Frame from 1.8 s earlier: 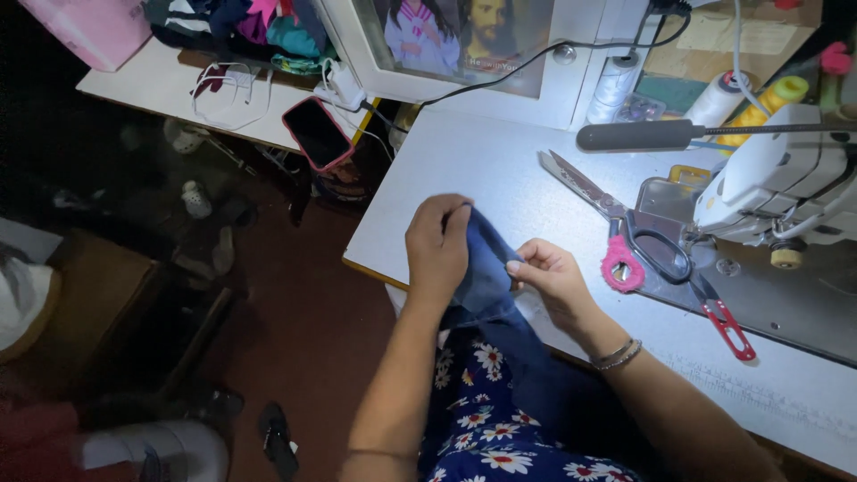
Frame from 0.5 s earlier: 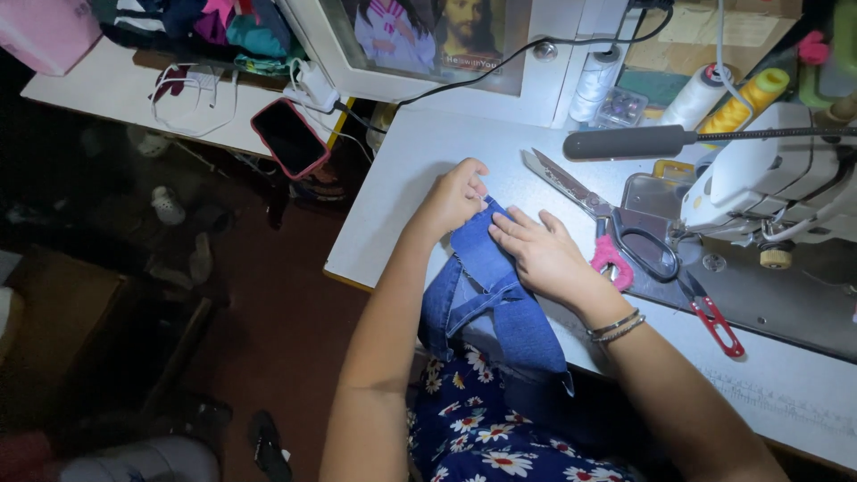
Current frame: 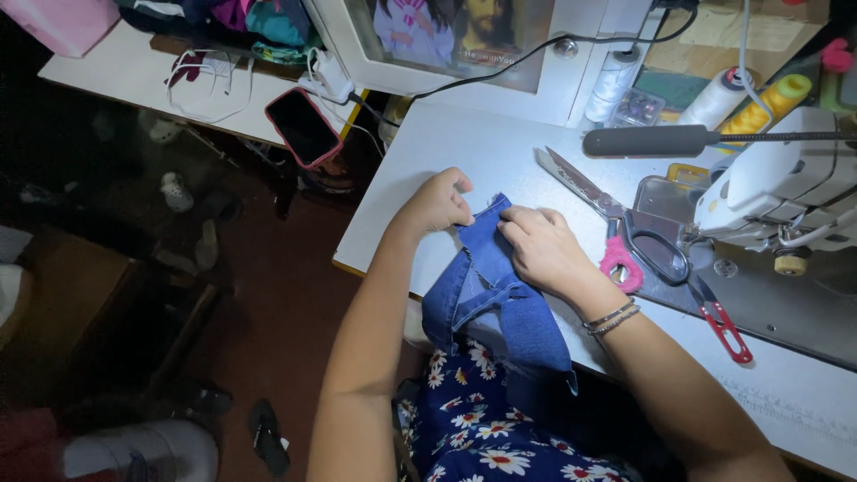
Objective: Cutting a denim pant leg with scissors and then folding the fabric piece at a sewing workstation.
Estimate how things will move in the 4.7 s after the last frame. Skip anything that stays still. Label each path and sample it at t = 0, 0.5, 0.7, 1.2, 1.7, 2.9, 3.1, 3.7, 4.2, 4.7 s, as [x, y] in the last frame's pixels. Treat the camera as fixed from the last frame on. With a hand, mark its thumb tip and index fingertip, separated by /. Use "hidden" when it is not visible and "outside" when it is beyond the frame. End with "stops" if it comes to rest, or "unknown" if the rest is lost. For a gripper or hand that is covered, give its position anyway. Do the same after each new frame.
blue denim pant leg: [493, 278] [502, 288] [499, 290] [468, 275] [464, 276] [463, 276] [462, 277] [463, 275] [467, 277] [470, 268]
left hand: [468, 223]/[472, 192] [503, 239]/[503, 221] [505, 251]/[501, 212] [468, 232]/[468, 205] [457, 220]/[449, 221] [440, 223]/[447, 202] [440, 224]/[447, 202] [436, 225]/[445, 204] [494, 218]/[493, 204] [488, 202]/[501, 189]
right hand: [520, 243]/[498, 228] [516, 248]/[500, 231] [515, 248]/[504, 230] [513, 251]/[507, 228] [513, 253]/[504, 228] [510, 251]/[505, 208] stops

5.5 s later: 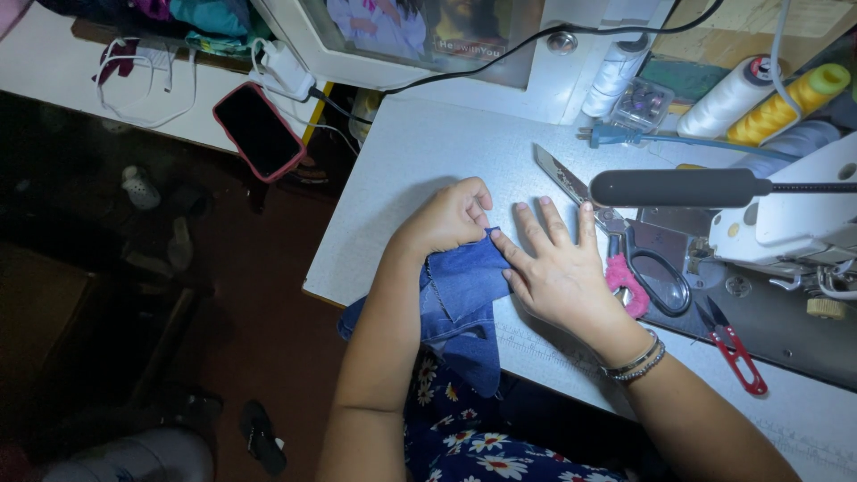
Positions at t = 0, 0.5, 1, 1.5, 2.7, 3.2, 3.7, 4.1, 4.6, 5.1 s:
left hand: [479, 236]/[491, 212] [479, 240]/[488, 218] [474, 235]/[480, 230] [468, 231]/[476, 215] [473, 232]/[480, 209] [474, 234]/[481, 207] [477, 228]/[476, 199] [482, 233]/[487, 196] [480, 242]/[488, 202] [473, 228]/[472, 202]
right hand: [504, 271]/[495, 234] [506, 271]/[496, 229] [505, 275]/[497, 234] [504, 275]/[487, 237] [506, 275]/[486, 236] [506, 277]/[487, 234] [507, 277]/[489, 231] [505, 275]/[489, 231] [499, 254]/[495, 209] [493, 244]/[484, 235]

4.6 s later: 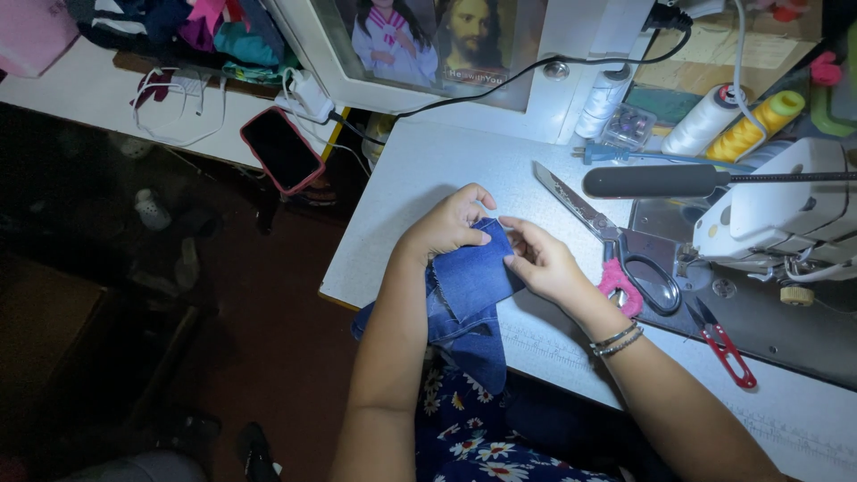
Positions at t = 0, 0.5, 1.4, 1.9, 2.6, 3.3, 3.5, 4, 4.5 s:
blue denim pant leg: [466, 299] [465, 298] [453, 308] [454, 311] [457, 313] [458, 312] [458, 312] [466, 324] [467, 324]
large scissors with pink-wrapped handle: [615, 240] [615, 240] [615, 240] [613, 252] [605, 390] [592, 400] [587, 397] [562, 389] [560, 389]
left hand: [488, 246]/[495, 210] [480, 235]/[479, 212] [499, 290]/[491, 251] [492, 287]/[497, 255] [500, 289]/[500, 251] [501, 294]/[502, 255] [502, 297]/[504, 257] [509, 319]/[513, 279] [509, 323]/[512, 282]
right hand: [504, 260]/[500, 219] [498, 251]/[490, 243] [576, 275]/[570, 251] [624, 305]/[630, 286] [629, 430]/[632, 438] [637, 438]/[621, 458] [632, 432]/[618, 457] [623, 414]/[585, 450] [619, 416]/[595, 452]

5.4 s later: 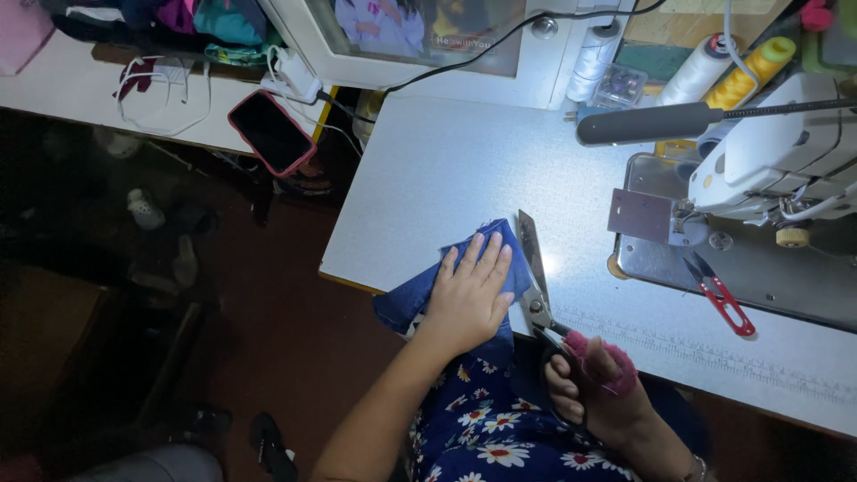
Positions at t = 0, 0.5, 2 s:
left hand: [511, 294]/[508, 248] [511, 297]/[507, 249] [501, 234]/[491, 248]

